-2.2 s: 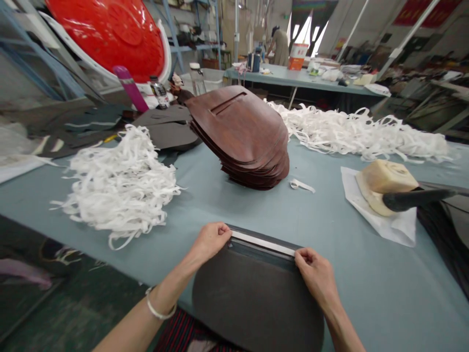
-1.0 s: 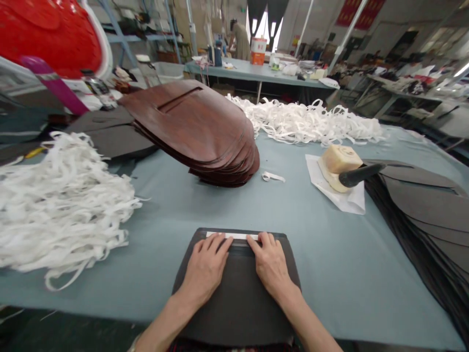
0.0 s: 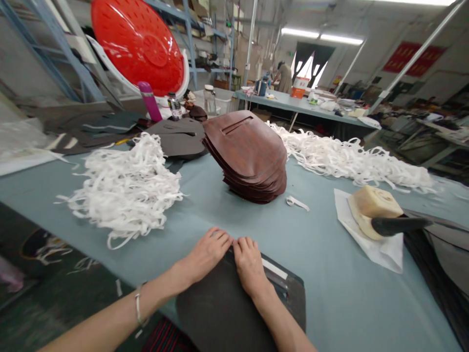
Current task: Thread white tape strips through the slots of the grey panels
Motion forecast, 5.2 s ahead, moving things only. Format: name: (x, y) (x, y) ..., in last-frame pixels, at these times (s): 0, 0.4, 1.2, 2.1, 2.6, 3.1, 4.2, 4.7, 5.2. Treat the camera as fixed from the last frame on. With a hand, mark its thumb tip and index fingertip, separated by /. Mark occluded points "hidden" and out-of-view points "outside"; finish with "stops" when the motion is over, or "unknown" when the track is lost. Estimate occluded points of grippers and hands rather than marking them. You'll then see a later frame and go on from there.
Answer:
grey slotted panel with brown leather face: (238, 303) (240, 316) (222, 288) (231, 288) (242, 314) stops
white tape strip: (262, 262) (251, 256) (243, 253) (239, 248) (256, 262) stops
white tape strip: hidden hidden hidden (208, 224) (247, 286) (253, 281) (255, 282) (252, 280) (250, 281)
left hand: (225, 248)/(234, 242) (224, 251)/(233, 241) (210, 245)/(218, 242) (150, 201)/(151, 186) (225, 270)/(224, 280) (219, 258)/(218, 263) (216, 276)/(228, 265) (230, 290)/(249, 277) (223, 260)/(221, 238)
right hand: (238, 249)/(233, 244) (275, 278)/(266, 266) unknown

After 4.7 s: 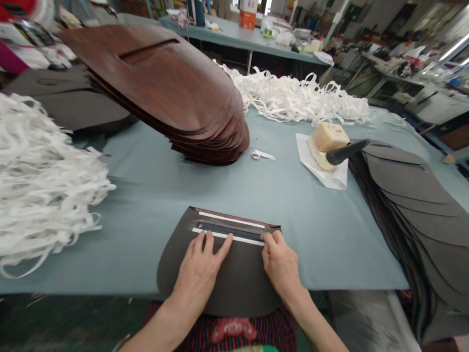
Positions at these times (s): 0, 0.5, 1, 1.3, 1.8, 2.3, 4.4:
grey slotted panel with brown leather face: (226, 262) (229, 266) (214, 261) (215, 256) (213, 260) (211, 263) (214, 239)
white tape strip: (232, 220) (233, 221) (220, 211) (226, 215) (226, 212) (230, 215) (241, 250)
white tape strip: (229, 237) (226, 238) (208, 226) (213, 229) (211, 231) (222, 237) (215, 245)
left hand: (208, 253)/(226, 236) (193, 231)/(184, 211) (176, 215)/(172, 199) (184, 228)/(183, 219) (183, 227)/(194, 218) (184, 231)/(194, 221) (208, 216)/(220, 207)
right hand: (266, 246)/(259, 241) (239, 240)/(231, 239) (232, 234)/(231, 238) (211, 223)/(207, 225) (231, 242)/(222, 238) (200, 228)/(192, 225) (178, 281)/(168, 287)

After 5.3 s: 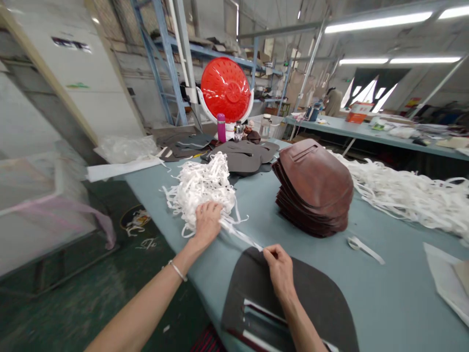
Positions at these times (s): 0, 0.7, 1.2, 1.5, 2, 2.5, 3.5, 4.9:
white tape strip: (245, 239) (304, 295) (315, 288) (319, 270) (313, 274) (350, 318) (289, 334) (284, 320)
tangled white tape strip: (228, 224) (239, 246) (249, 267) (262, 288) (289, 332) (229, 232) stops
left hand: (219, 220)/(227, 210) (293, 279)/(302, 270) (307, 274)/(308, 283) (313, 274)/(313, 278) (303, 268)/(301, 275) (240, 201)/(242, 193) (262, 300)/(260, 311) (248, 288)/(253, 287)
right hand: (264, 250)/(263, 256) (317, 307)/(316, 316) (324, 300)/(319, 308) (308, 286)/(307, 281) (325, 287)/(322, 292) (356, 301)/(352, 309) outside outside

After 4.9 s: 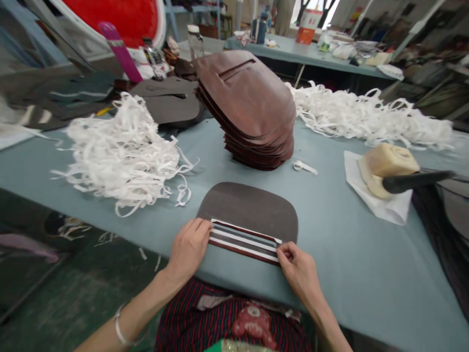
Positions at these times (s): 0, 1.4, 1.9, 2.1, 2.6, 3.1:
white tape strip: (243, 249) (232, 237) (240, 246) (244, 249) stops
white tape strip: (246, 231) (235, 219) (247, 229) stops
white tape strip: (244, 241) (233, 227) (244, 237) stops
left hand: (207, 232)/(213, 229) (218, 232)/(215, 219) (215, 231)/(213, 217) (212, 230)/(216, 216) (215, 231)/(219, 218) (218, 231)/(221, 220)
right hand: (281, 251)/(280, 258) (258, 231)/(256, 235) (229, 222)/(221, 222) (223, 224)/(213, 220) (273, 264)/(262, 252) (286, 264)/(274, 256)

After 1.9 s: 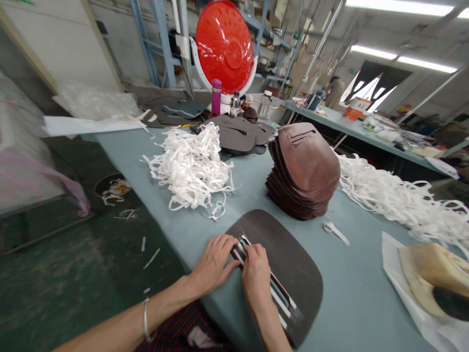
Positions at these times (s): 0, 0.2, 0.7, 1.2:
white tape strip: (258, 288) (261, 294) (260, 291) (265, 295)
right hand: (252, 256)/(243, 252) (245, 256)/(238, 247) (286, 330)/(276, 308) (301, 339)/(290, 320)

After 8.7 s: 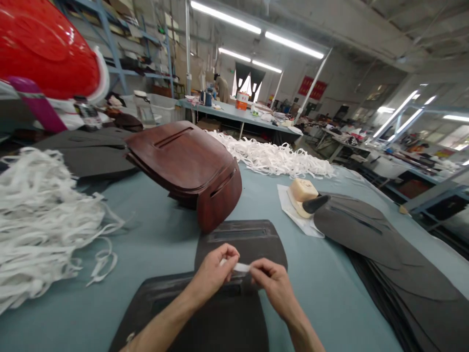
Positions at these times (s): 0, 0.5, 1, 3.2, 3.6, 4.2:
grey slotted panel with brown leather face: (220, 198) (220, 198) (237, 193) (256, 191) stops
curled white tape strip: (240, 267) (237, 259) (316, 264) (313, 264) (308, 260) (178, 309)
grey slotted panel: (194, 321) (194, 321) (194, 321) (202, 326) (188, 318) (185, 335)
left hand: (240, 258)/(238, 253) (205, 260)/(208, 263) (236, 207)/(239, 206) (172, 295)/(171, 287) (167, 284)/(162, 277) (196, 312)/(200, 303)
right hand: (252, 268)/(250, 276) (268, 259)/(265, 263) (282, 250)/(290, 243) (258, 311)/(256, 283) (298, 266)/(300, 266) (197, 314)/(196, 324)

